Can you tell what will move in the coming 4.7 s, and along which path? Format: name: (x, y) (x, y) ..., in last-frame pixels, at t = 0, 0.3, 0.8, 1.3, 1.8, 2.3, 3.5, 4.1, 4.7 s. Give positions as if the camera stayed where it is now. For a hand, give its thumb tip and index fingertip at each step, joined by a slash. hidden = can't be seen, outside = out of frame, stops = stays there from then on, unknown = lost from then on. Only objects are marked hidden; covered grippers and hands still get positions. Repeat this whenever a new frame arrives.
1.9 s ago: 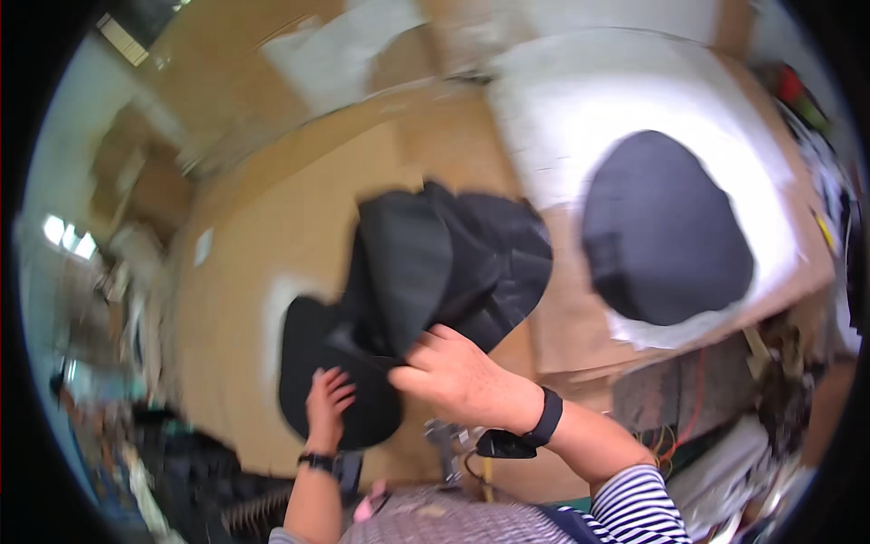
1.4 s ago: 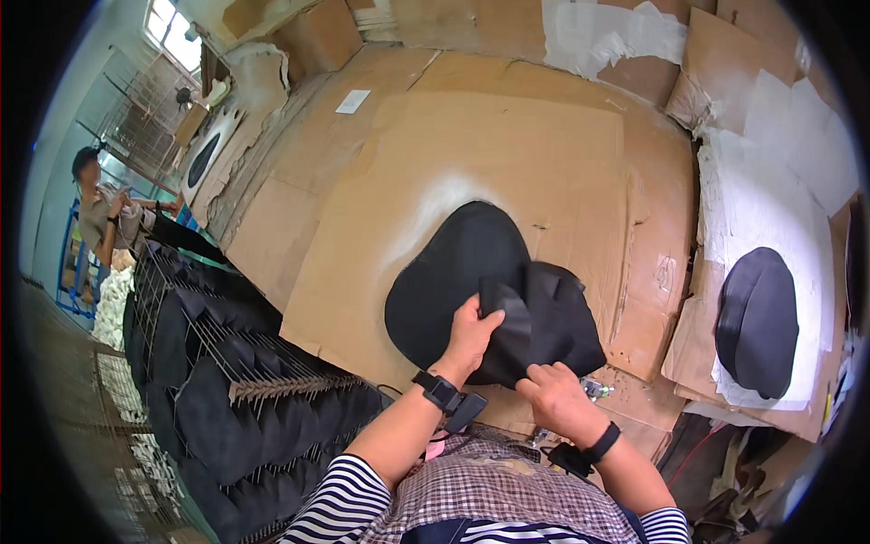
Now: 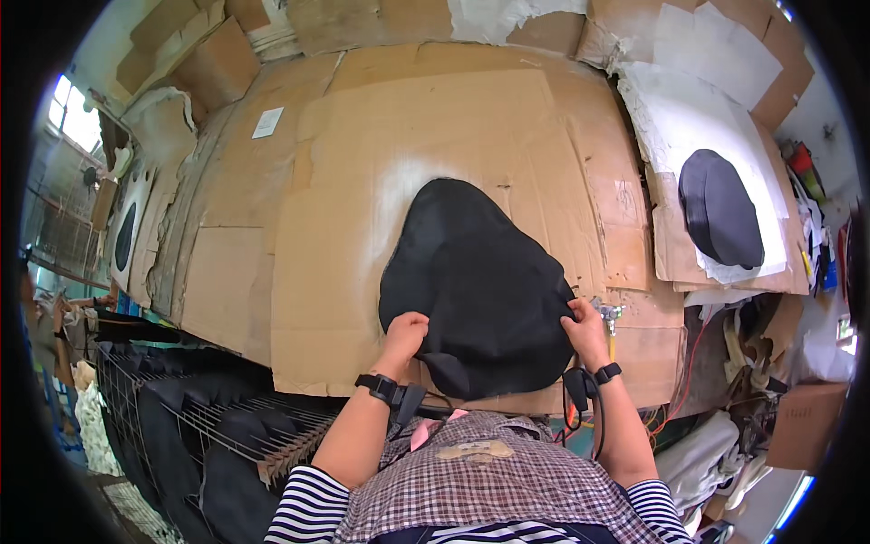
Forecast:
black saddle-shaped fabric piece: (496, 320) (494, 313) (502, 291) (521, 235) (490, 283) (465, 230) (467, 281) (461, 268) (463, 267)
left hand: (424, 331)/(426, 327) (440, 278)/(430, 270) (541, 381)/(542, 372) (485, 302)/(523, 297) (468, 325)/(476, 317) (388, 240)/(385, 208) (400, 333)/(396, 335) (395, 308)/(392, 317) (408, 319)/(394, 306)
right hand: (565, 319)/(570, 308) (558, 284)/(566, 273) (546, 272)/(546, 279) (585, 261)/(569, 248) (519, 338)/(504, 333) (551, 208)/(546, 189) (539, 304)/(557, 289) (538, 265)/(550, 268) (580, 310)/(594, 292)

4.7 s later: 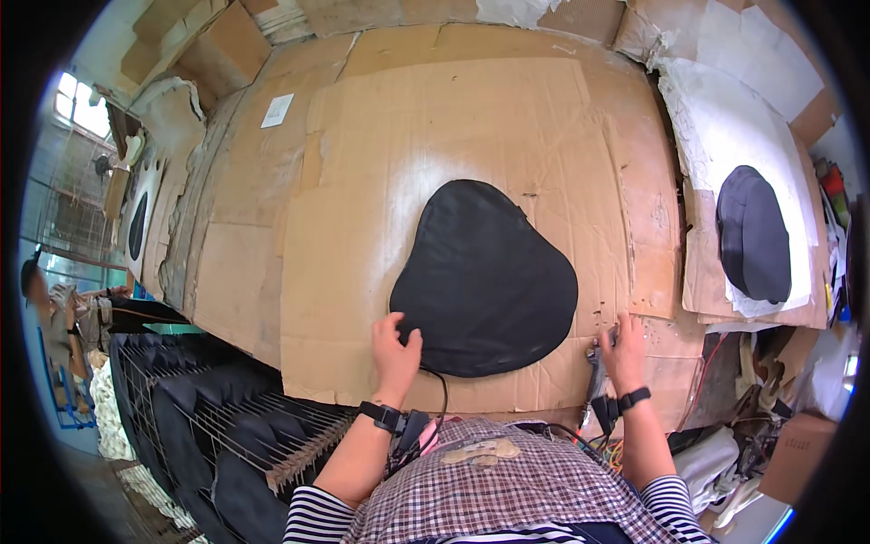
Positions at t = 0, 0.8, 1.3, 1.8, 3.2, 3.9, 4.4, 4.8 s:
metal spray gun: (598, 356) (659, 393) outside outside outside outside stops
left hand: (419, 335)/(405, 320) (450, 359)/(448, 339) (445, 361)/(442, 345) (391, 387)/(392, 383) (399, 381)/(400, 378) (407, 341)/(406, 334) (414, 332)/(406, 322) (420, 322)/(416, 315)
right hand: (599, 334)/(616, 316) (639, 401)/(659, 364) (627, 523)/(651, 478) outside/(655, 521) outside/(656, 522) (651, 538)/(676, 497) outside/(673, 511) outside/(665, 514)

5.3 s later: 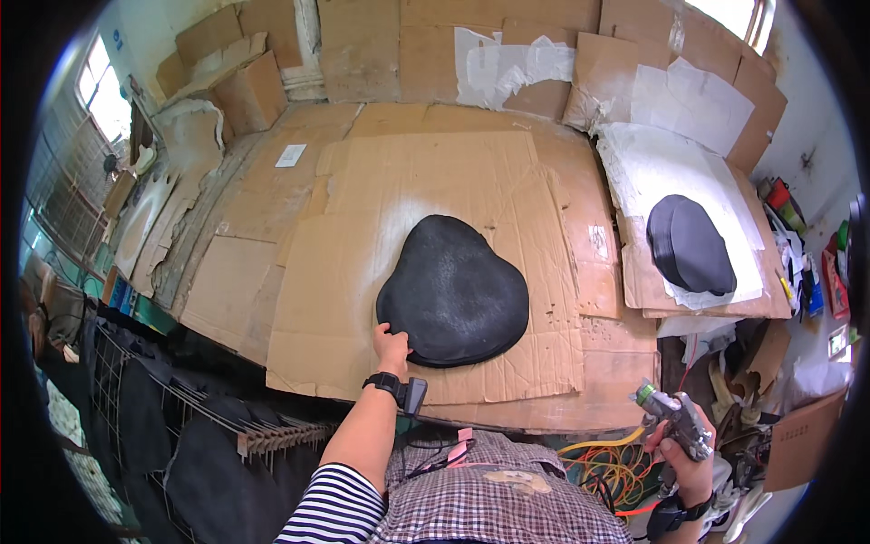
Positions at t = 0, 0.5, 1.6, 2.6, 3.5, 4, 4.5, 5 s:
black saddle-shaped fabric piece: (453, 292) (452, 292) (294, 333) (276, 348) (285, 344) (292, 354) (302, 357) (295, 353)
metal spray gun: (677, 418) (656, 435) (544, 368) (658, 472) (646, 467) (657, 457) (644, 472) (661, 478)
left hand: (406, 336)/(389, 324) (403, 338)/(396, 329) (291, 339)/(277, 314) (194, 332)/(193, 314) (214, 343)/(213, 325) (216, 347)/(214, 330) (221, 348)/(217, 331) (229, 344)/(225, 331)
right hand: (663, 444)/(671, 405) (644, 462)/(648, 420) (545, 397)/(533, 356) (644, 496)/(653, 452) (631, 487)/(642, 446) (640, 480)/(654, 439) (626, 496)/(643, 448) (636, 505)/(654, 458)

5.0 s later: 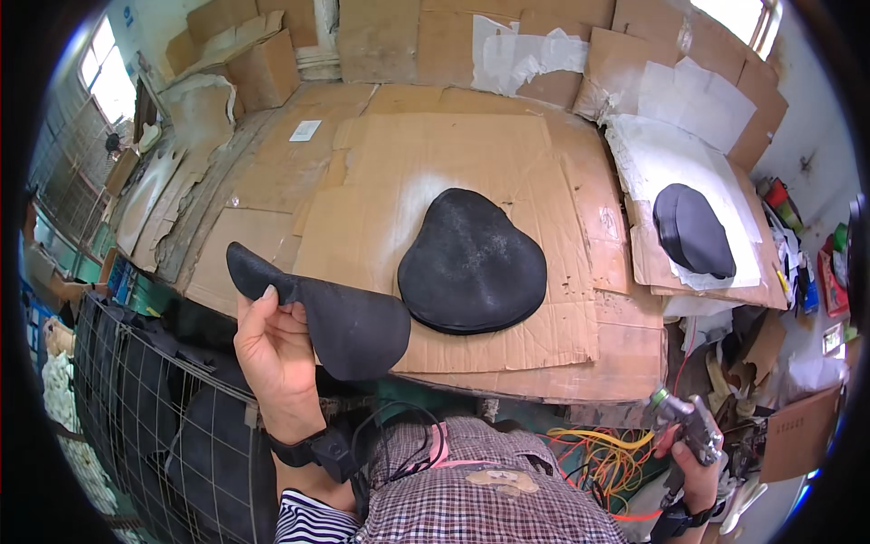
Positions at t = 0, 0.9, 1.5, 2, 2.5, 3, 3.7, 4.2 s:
black saddle-shaped fabric piece: (326, 310) (315, 334) (194, 537) outside stops
black saddle-shaped fabric piece: (472, 264) (472, 264) (472, 264) (472, 264) (471, 265) (455, 275) (101, 442) (138, 526)
metal spray gun: (691, 423) (665, 357) (528, 375) (548, 353) (670, 352) (625, 331) (519, 337) (485, 359)
left hand: (266, 291)/(262, 276) (235, 338)/(215, 309) unknown
right hand: (672, 448)/(681, 407) (658, 381)/(654, 344) (540, 402)/(515, 378) (557, 380)/(540, 355) (662, 372)/(659, 348) (624, 350)/(618, 330) (529, 361)/(507, 329) (489, 384)/(478, 363)

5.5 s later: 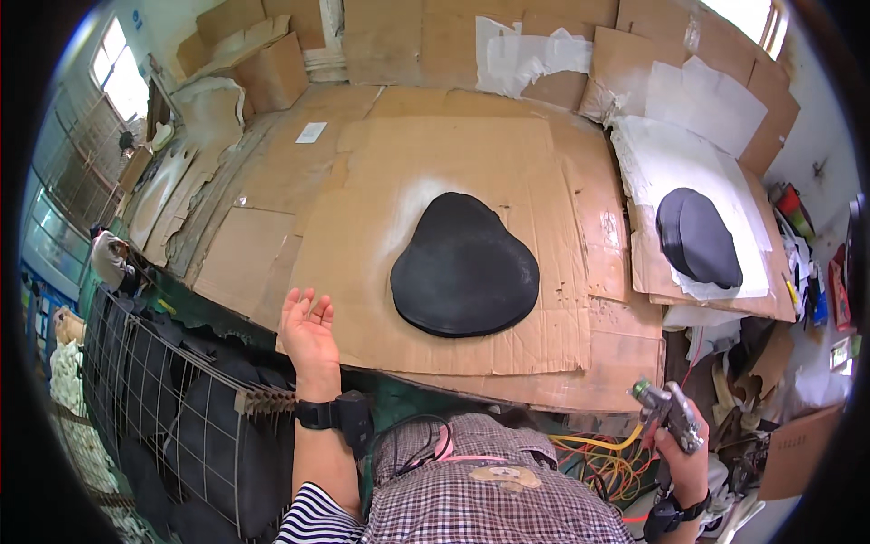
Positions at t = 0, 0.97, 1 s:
metal spray gun: (670, 412) (622, 443) (619, 441)
left hand: (304, 299)/(296, 288) (332, 317)/(324, 308) (334, 317)/(327, 309)
right hand: (655, 431)/(663, 394) (609, 472)/(614, 428) (608, 465)/(613, 422)

